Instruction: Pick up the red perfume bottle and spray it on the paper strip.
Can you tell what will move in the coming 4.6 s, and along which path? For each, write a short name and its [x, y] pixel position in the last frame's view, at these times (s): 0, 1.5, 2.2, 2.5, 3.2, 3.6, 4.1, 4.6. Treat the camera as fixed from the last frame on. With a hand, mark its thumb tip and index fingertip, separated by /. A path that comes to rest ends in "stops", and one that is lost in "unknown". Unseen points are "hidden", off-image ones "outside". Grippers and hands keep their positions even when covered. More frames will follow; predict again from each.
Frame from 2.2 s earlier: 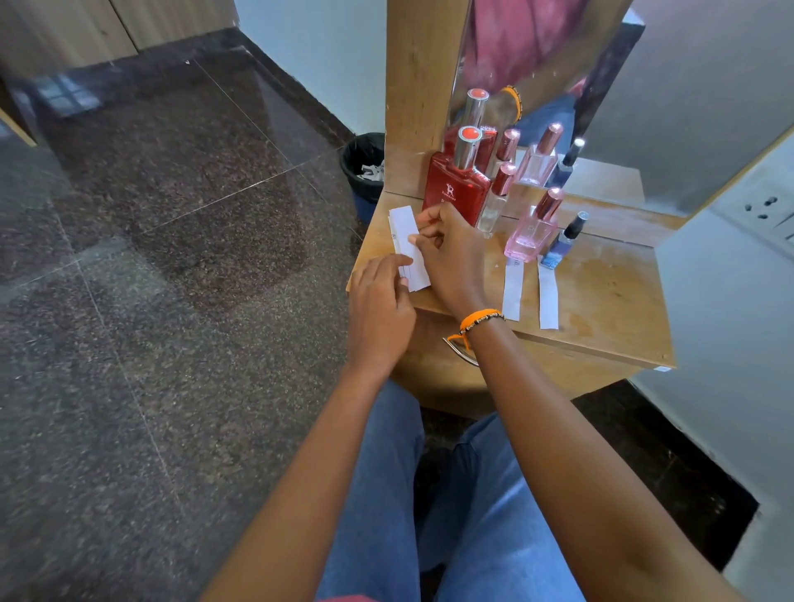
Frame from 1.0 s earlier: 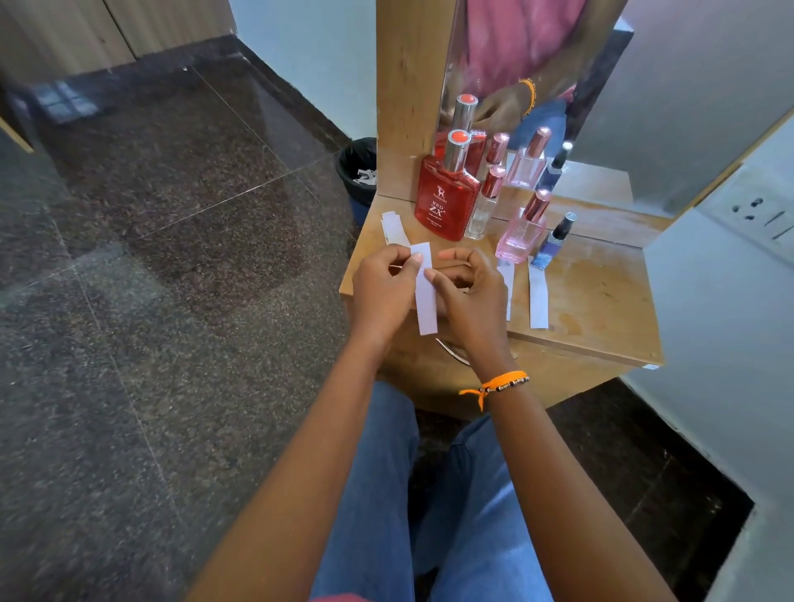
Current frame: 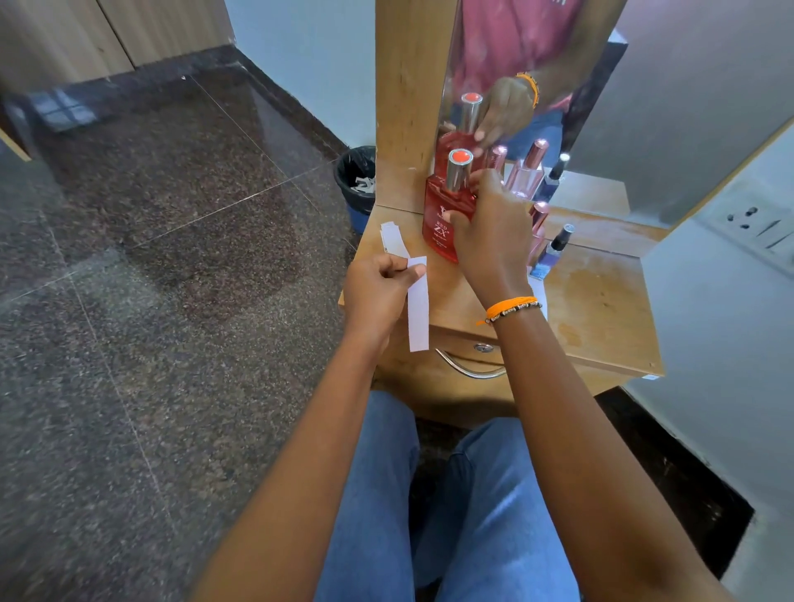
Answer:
red perfume bottle: [444, 215] [519, 315] [518, 325] [523, 330] [563, 343] [554, 353] [532, 323] [529, 322]
silver cap with red top: [458, 169] [554, 258] [595, 306] [602, 312] stops
white paper strip: [418, 304] hidden hidden hidden [497, 352] [511, 337] [492, 332] [492, 335]
left hand: [421, 268]/[422, 272] [519, 316]/[518, 290] [520, 329]/[517, 300] [522, 331]/[520, 305] [514, 312]/[520, 298] [507, 294]/[506, 269] [500, 306]/[498, 292] [503, 309]/[500, 297]
right hand: [464, 211]/[473, 190] [539, 252]/[552, 227] [587, 308]/[598, 289] [598, 308]/[623, 281] [574, 314]/[598, 270] [539, 323]/[568, 268] [506, 348]/[525, 265] [501, 348]/[512, 277]

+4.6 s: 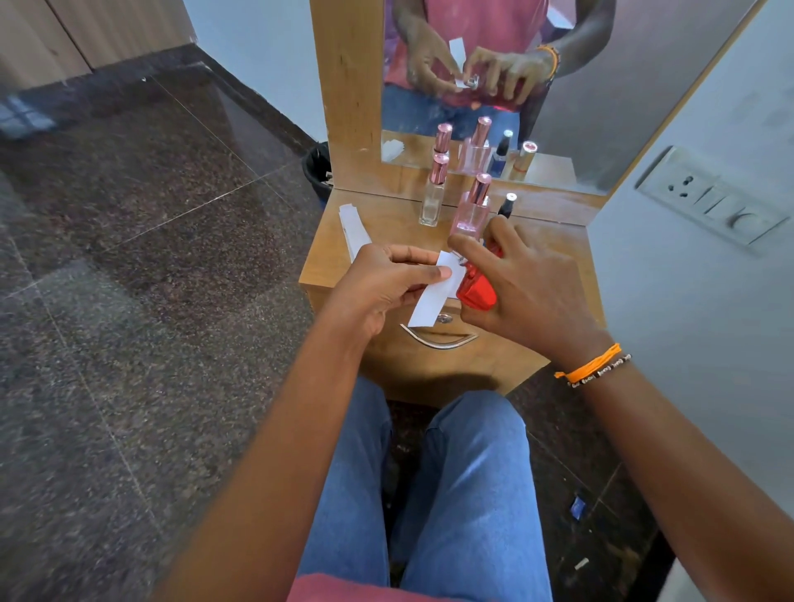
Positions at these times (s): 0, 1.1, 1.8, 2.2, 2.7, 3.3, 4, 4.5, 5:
red perfume bottle: [476, 285] [579, 316] [569, 316] [566, 312] [558, 314] [502, 304] stops
silver cap with red top: [544, 273] [544, 273] [544, 273] [544, 273] [544, 273] [546, 275] [536, 250] stops
white paper strip: [433, 292] [503, 282] [511, 284] [515, 277] stops
left hand: [448, 273]/[446, 262] [502, 274]/[504, 255] [509, 273]/[507, 262] [513, 267]/[511, 257] [525, 270]/[539, 272] [504, 303]/[509, 275] [502, 306]/[503, 275] [499, 300]/[507, 279] [509, 297]/[511, 271]
right hand: [452, 312]/[456, 243] [543, 295]/[600, 247] [535, 296]/[587, 250] [533, 300]/[586, 249] [576, 262]/[591, 239] [539, 291]/[534, 248] [532, 255]/[525, 220] [536, 257]/[534, 221] [507, 246]/[546, 251]

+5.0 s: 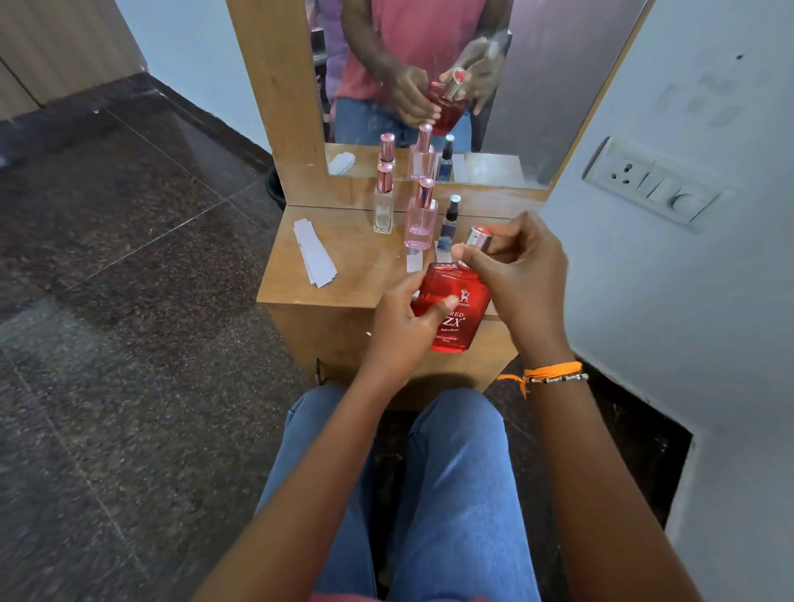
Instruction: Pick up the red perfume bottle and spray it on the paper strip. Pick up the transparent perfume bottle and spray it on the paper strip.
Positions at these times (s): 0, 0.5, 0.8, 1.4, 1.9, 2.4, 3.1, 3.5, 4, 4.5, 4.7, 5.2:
red perfume bottle: [453, 307] [486, 284] [505, 223] [488, 224] stops
silver cap with red top: [475, 245] [509, 223] [532, 174] [505, 182] stops
white paper strip: hidden hidden hidden hidden hidden hidden [311, 246] [314, 250] [325, 246] [352, 249] [350, 247] [339, 256]
left hand: [459, 294]/[458, 269] [478, 285]/[468, 251] [446, 274]/[445, 252] [443, 278]/[443, 258] [351, 284]/[357, 276] [305, 292]/[319, 261] [297, 295]/[319, 260] [298, 290]/[319, 261] [308, 258]/[305, 238] [357, 247]/[336, 234] [356, 243]/[335, 233] [346, 256]/[348, 249]
right hand: [450, 246]/[486, 247] [495, 286]/[502, 249] [511, 226]/[528, 201] [490, 227]/[513, 195] [388, 266]/[383, 265] [319, 248]/[310, 228] [306, 237]/[314, 220] [318, 238]/[316, 237] [329, 227]/[334, 221] [399, 181]/[384, 157] [401, 165]/[385, 152] [383, 185]/[369, 167]

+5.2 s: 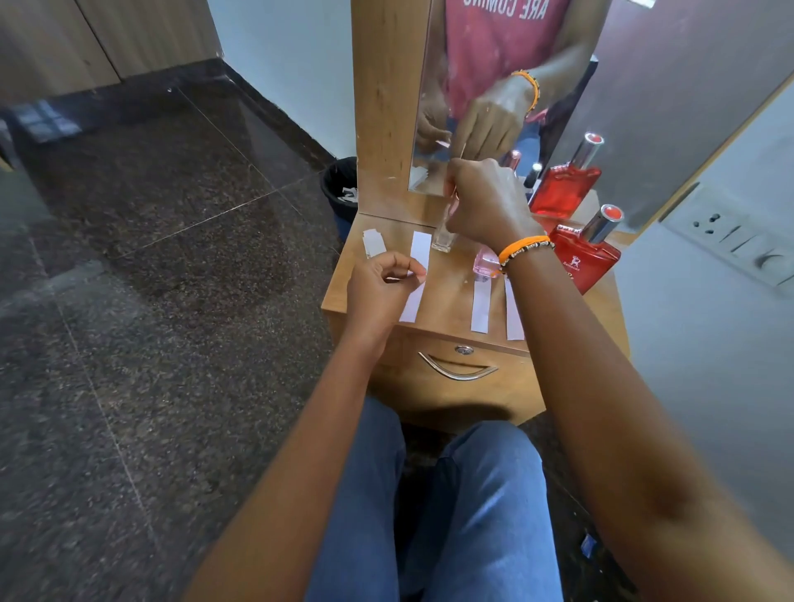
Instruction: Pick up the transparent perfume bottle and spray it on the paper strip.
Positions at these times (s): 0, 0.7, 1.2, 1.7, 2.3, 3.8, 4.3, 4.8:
white paper strip: [414, 277] [433, 284] [455, 292] [474, 298] [460, 323] [460, 324] [453, 303] [450, 287]
transparent perfume bottle: [444, 231] [446, 305] [470, 308] [502, 321] [503, 317] [500, 299] [495, 322] [489, 330]
rose-gold bottle cap: [453, 202] [459, 261] [523, 284] hidden hidden hidden hidden hidden
left hand: [420, 277]/[426, 272] [458, 301]/[443, 282] [489, 307]/[469, 296] [469, 301]/[478, 298] [470, 299]/[468, 297] [469, 302]/[461, 292] [454, 282]/[451, 280] [450, 279]/[454, 280]
right hand: [467, 209]/[455, 188] [450, 276]/[459, 255] [501, 295]/[506, 284] [506, 287]/[496, 278] [483, 334]/[489, 279] [488, 310]/[489, 276] [479, 332]/[487, 295] [478, 335]/[480, 299]

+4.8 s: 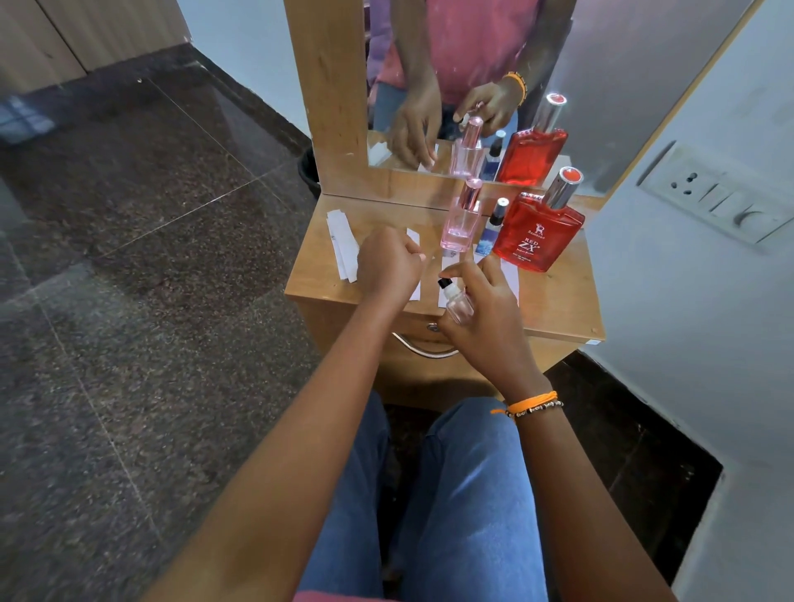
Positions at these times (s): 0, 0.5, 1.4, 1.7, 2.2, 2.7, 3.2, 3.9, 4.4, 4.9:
transparent perfume bottle: [458, 305] [457, 304] [468, 291] [453, 290] [442, 284] [440, 283] [439, 288] [451, 286] [430, 231] [411, 219]
rose-gold bottle cap: hidden hidden [499, 259] [491, 255] [466, 226] [458, 231] [460, 244] [467, 246] [446, 194] [419, 187]
left hand: [416, 256]/[421, 256] [420, 264]/[423, 246] [467, 301]/[467, 267] [465, 308]/[459, 268] [447, 305]/[446, 257] [446, 291]/[425, 253] [444, 300]/[426, 266] [453, 303]/[433, 266] [415, 283]/[406, 253] [402, 280]/[408, 261]
right hand: [444, 311]/[443, 274] [442, 311]/[444, 273] [458, 256]/[490, 228] [461, 246]/[480, 228] [458, 222]/[451, 211] [432, 262]/[454, 207] [472, 240]/[456, 220] [443, 253]/[466, 209] [436, 233]/[437, 189] [427, 222]/[418, 194]

